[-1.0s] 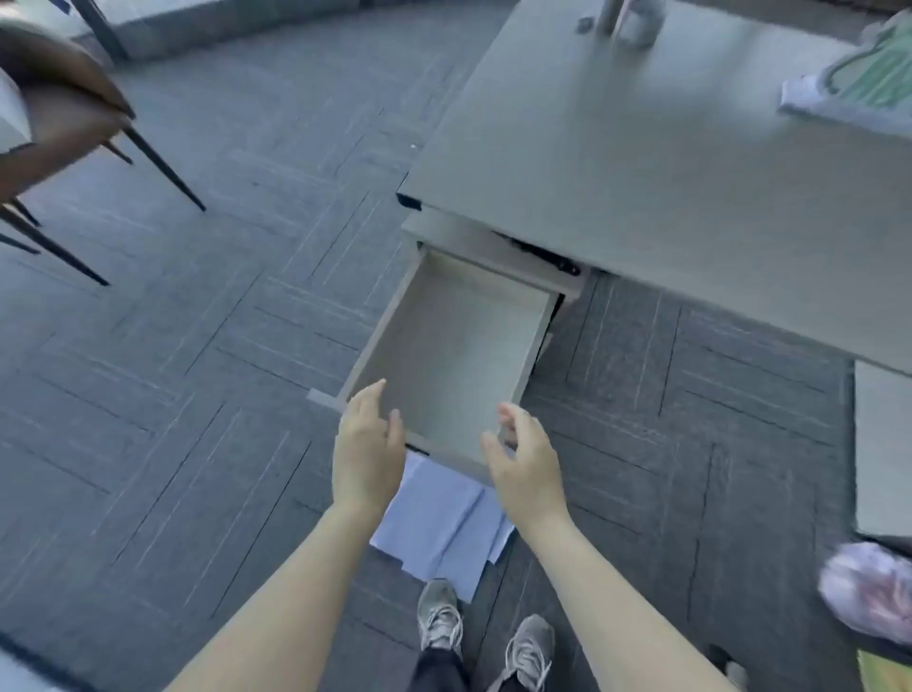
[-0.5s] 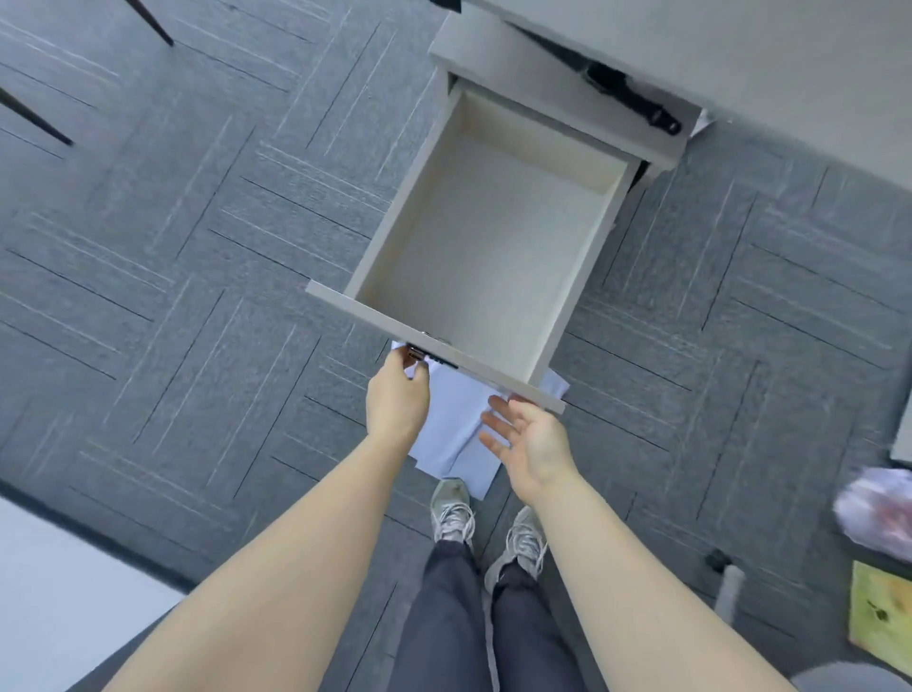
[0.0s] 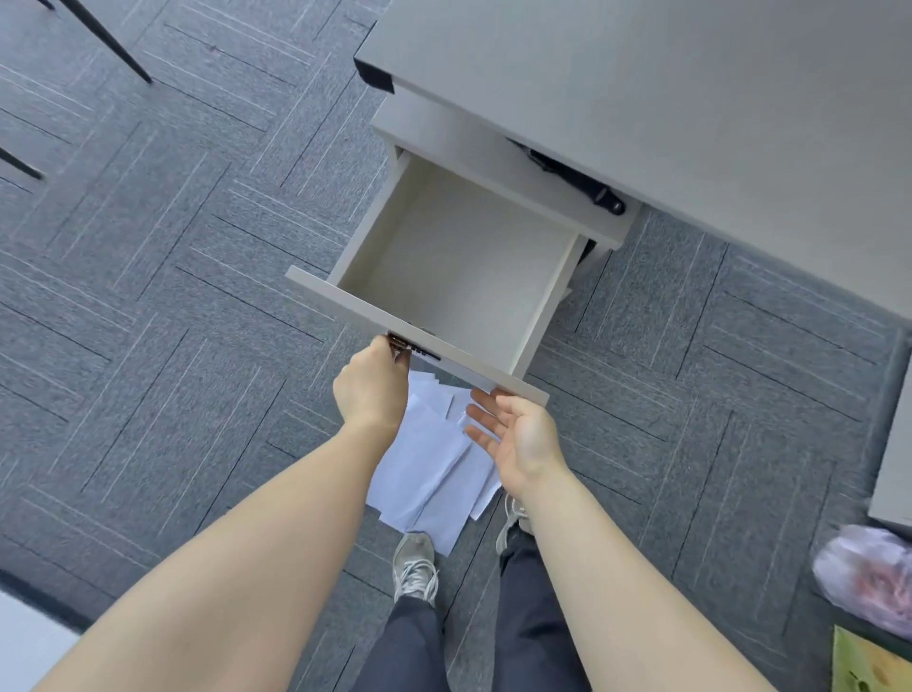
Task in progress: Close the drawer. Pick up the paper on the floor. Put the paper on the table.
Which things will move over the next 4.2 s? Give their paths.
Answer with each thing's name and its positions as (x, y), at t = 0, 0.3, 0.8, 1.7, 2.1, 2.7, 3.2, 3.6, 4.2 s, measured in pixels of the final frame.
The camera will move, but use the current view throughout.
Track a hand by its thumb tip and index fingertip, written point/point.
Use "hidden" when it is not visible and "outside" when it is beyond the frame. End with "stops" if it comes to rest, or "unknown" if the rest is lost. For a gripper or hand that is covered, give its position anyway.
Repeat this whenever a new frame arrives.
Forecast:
light grey drawer with combination lock: (449, 285) (474, 241) (498, 219) (489, 222) stops
stack of white paper sheets: (432, 464) (432, 464) (432, 464) (432, 464) (432, 464) (428, 454) (419, 453) (419, 394) outside
left hand: (399, 346)/(387, 359) (440, 271)/(426, 283) (475, 207)/(456, 217) (448, 280)/(444, 289) (353, 449)/(355, 454) (371, 439)/(351, 439) (389, 457)/(393, 447) (368, 430)/(370, 418) unknown
right hand: (496, 403)/(488, 394) (534, 321)/(529, 310) (563, 261)/(556, 249) (538, 303)/(536, 285) (476, 469)/(484, 453) (467, 460)/(489, 469) (437, 456)/(439, 449) (436, 425)/(436, 416) unknown

